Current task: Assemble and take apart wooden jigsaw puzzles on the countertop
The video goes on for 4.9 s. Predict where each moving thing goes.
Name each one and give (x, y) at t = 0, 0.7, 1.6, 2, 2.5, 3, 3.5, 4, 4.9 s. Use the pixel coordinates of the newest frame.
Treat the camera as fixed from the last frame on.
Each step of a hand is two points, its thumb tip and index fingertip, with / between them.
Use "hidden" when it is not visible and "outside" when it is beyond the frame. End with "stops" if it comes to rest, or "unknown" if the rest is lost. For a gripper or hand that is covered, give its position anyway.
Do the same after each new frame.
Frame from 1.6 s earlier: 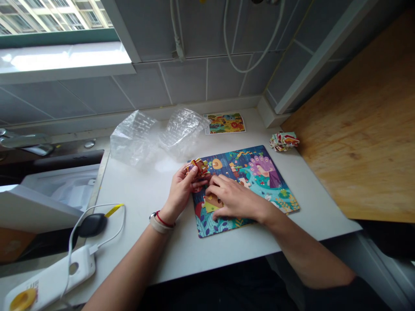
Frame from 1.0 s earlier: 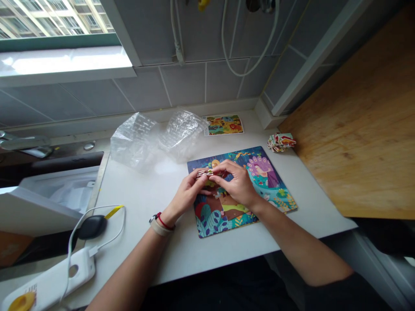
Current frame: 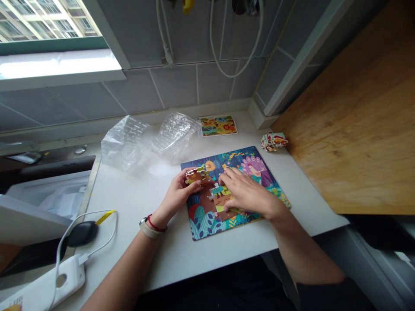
left hand: (203, 181)/(199, 171) (206, 184)/(205, 175) (189, 169)/(199, 172) (207, 183)/(204, 176) (205, 182)/(202, 176) (205, 181)/(203, 175) (200, 175)/(199, 171) (189, 170)/(200, 171) (191, 172)/(192, 171)
right hand: (225, 204)/(222, 188) (206, 179)/(212, 176) (213, 195)/(210, 195) (213, 169)/(219, 168) (232, 199)/(231, 185) (224, 184)/(221, 180) (213, 178)/(217, 173) (200, 179)/(198, 170) (191, 190)/(191, 181)

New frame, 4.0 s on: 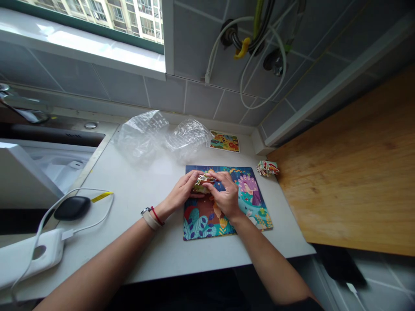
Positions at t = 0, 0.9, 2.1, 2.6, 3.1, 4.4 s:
stack of yellow-green puzzle pieces: (204, 181) (201, 187) (215, 188) (210, 186) (216, 180) (292, 168)
left hand: (201, 172)/(205, 176) (201, 174)/(199, 174) (209, 182)/(212, 181) (196, 172)/(208, 178) (209, 185)/(205, 178) (207, 187)/(209, 188)
right hand: (205, 183)/(207, 174) (194, 191)/(196, 183) (196, 201)/(203, 179) (203, 195)/(204, 177) (213, 182)/(212, 167) (289, 165)/(287, 159)

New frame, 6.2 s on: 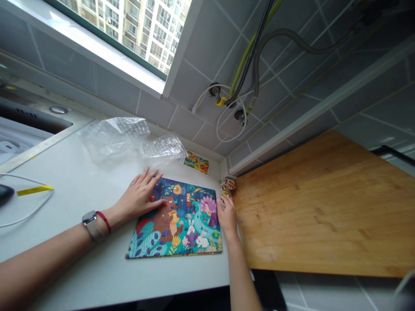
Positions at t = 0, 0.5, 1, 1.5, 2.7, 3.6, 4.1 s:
blue forest animal jigsaw puzzle: (181, 217) (181, 217) (183, 219) (182, 219) (187, 225) stops
left hand: (164, 198)/(162, 174) (165, 199)/(163, 176) (159, 186)/(164, 178) (164, 184)/(162, 177) (166, 183)/(166, 183) stops
right hand: (219, 200)/(218, 195) (208, 203)/(212, 192) (214, 194)/(215, 192) (216, 195)/(217, 193) (166, 192)/(163, 193) (160, 200)/(171, 179) (161, 200)/(171, 179)

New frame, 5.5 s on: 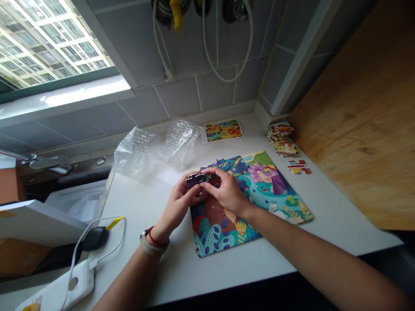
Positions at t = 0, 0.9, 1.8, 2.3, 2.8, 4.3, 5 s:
stack of dark blue puzzle pieces: (196, 181) (193, 184) (195, 184) (194, 186) (196, 185) (198, 195) (200, 197)
left hand: (201, 185)/(199, 173) (198, 182)/(196, 175) (199, 182)/(199, 172) (198, 182)/(199, 176) (207, 196)/(204, 170) (197, 195)/(201, 190) (197, 194)/(200, 190)
right hand: (201, 182)/(200, 173) (199, 182)/(202, 172) (204, 174)/(206, 173) (211, 166)/(216, 165) (200, 183)/(203, 176) (192, 213)/(185, 184) (193, 216)/(190, 189)

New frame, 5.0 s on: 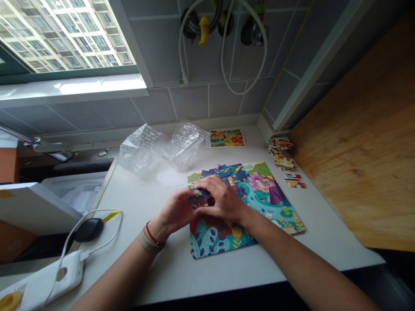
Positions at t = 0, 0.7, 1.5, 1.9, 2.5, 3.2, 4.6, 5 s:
blue forest animal jigsaw puzzle: (242, 209) (242, 209) (242, 209) (242, 209) (242, 209) (237, 207) (232, 209) (232, 209)
stack of dark blue puzzle pieces: (202, 198) (206, 190) (204, 195) (205, 196) (197, 190) (178, 180) (190, 195) (192, 190)
left hand: (199, 194)/(202, 191) (197, 182)/(211, 187) (206, 196)/(215, 196) (207, 195)/(214, 196) (209, 194)/(207, 193) (182, 174)/(184, 169) (187, 182)/(208, 196) (202, 197)/(206, 191)
right hand: (193, 216)/(192, 189) (195, 209)/(197, 179) (195, 209)/(194, 189) (193, 209)/(195, 191) (193, 212)/(191, 179) (194, 233)/(193, 197) (201, 196)/(203, 192) (200, 188)/(199, 183)

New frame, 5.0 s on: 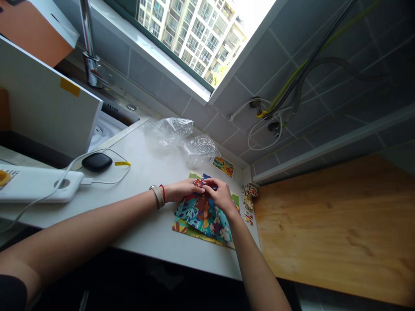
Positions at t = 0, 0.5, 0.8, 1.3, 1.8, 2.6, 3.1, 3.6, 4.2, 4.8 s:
left hand: (208, 193)/(208, 191) (205, 184)/(206, 180) (205, 181)/(204, 180) (204, 180)/(203, 177) (209, 189)/(211, 187) (209, 182)/(209, 186) (208, 178)/(209, 188) (206, 175)/(202, 183) (205, 177)/(204, 177) (206, 181)/(203, 174)
right hand: (204, 186)/(203, 183) (213, 185)/(215, 182) (195, 206)/(203, 189) (205, 201)/(208, 183) (207, 197)/(210, 181) (209, 196)/(211, 183) (207, 195)/(210, 184) (197, 199)/(203, 190) (198, 204)/(201, 195) (212, 193)/(208, 187)

